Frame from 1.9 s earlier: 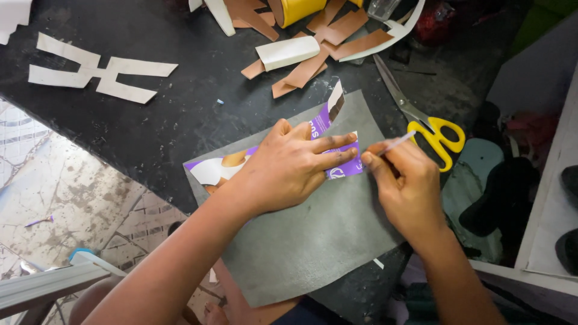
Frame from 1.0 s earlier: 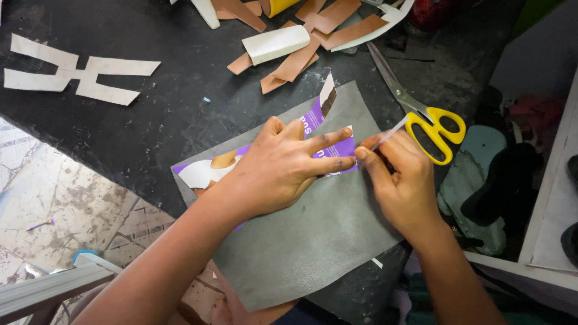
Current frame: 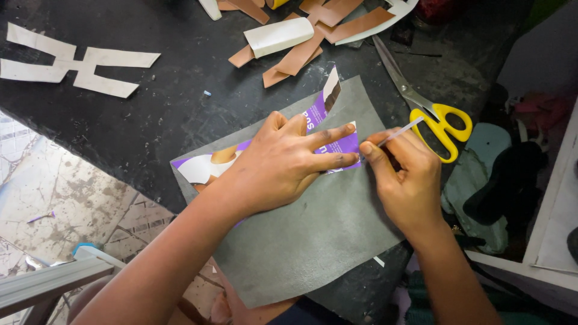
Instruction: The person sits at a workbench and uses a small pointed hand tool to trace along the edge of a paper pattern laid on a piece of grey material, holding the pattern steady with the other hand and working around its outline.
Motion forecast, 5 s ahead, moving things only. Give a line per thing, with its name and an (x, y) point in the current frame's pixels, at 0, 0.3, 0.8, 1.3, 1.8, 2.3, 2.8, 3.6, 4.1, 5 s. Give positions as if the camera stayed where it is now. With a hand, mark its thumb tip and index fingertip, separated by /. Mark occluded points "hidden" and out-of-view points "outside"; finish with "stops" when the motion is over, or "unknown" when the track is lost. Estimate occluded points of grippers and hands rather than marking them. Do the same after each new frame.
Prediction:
thin translucent pen refill with blue tip: (391, 137) (452, 130) (408, 152) (394, 160) (393, 159) (369, 165) (353, 171) (393, 155) (391, 152) (380, 163)
left hand: (325, 170)/(355, 164) (324, 168)/(353, 164) (325, 169)/(355, 161) (326, 169)/(356, 161) (328, 168)/(356, 162) (327, 174)/(347, 165) (323, 171)/(347, 159) (324, 176)/(341, 157) (300, 175)/(350, 152) (302, 190)/(332, 174)
right hand: (364, 146)/(368, 146) (409, 135)/(398, 145) (369, 154)/(380, 154) (364, 157)/(372, 156) (366, 156)/(374, 156) (342, 165)/(348, 162) (326, 172)/(334, 167) (356, 163)/(360, 168) (356, 159)/(362, 166) (340, 174)/(342, 171)

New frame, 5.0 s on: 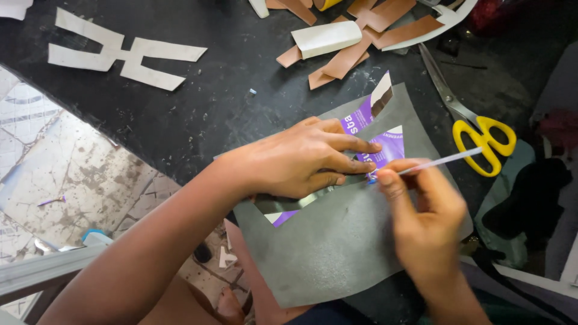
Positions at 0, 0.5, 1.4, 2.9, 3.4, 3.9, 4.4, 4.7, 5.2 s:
thin translucent pen refill with blue tip: (424, 166) (403, 173) (360, 188) (368, 202) (316, 228) (310, 233) (306, 237) (341, 235) (338, 219)
left hand: (341, 188)/(372, 174) (340, 188)/(370, 176) (339, 188)/(368, 176) (340, 194)/(359, 181) (338, 196)/(361, 178) (338, 194)/(363, 176) (340, 190)/(363, 177) (342, 194)/(361, 177) (340, 199)/(343, 180)
right hand: (382, 174)/(383, 171) (368, 175)/(373, 175) (333, 188)/(339, 184) (332, 194)/(341, 197) (290, 218)/(295, 219) (276, 228)/(282, 229) (272, 235)/(277, 234) (294, 229)/(293, 227) (300, 222)/(297, 226)

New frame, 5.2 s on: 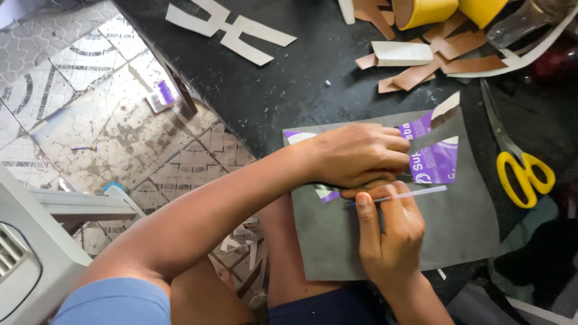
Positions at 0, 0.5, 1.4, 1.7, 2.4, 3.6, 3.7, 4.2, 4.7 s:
thin translucent pen refill with blue tip: (397, 196) (401, 191) (376, 195) (369, 196) (363, 199) (347, 206) (345, 202) (343, 210) (338, 207)
left hand: (392, 186)/(397, 171) (357, 188)/(387, 180) (324, 198)/(376, 182) (324, 199)/(374, 181) (328, 195)/(374, 178) (326, 202)/(367, 183) (328, 203)/(367, 183) (324, 201)/(368, 181) (308, 184)/(366, 181)
right hand: (362, 191)/(356, 196) (369, 189)/(362, 194) (346, 193)/(352, 194) (339, 195)/(346, 193) (329, 201)/(335, 198) (319, 204)/(322, 199) (316, 201)/(320, 196) (319, 205)/(320, 200) (315, 205)/(315, 201)

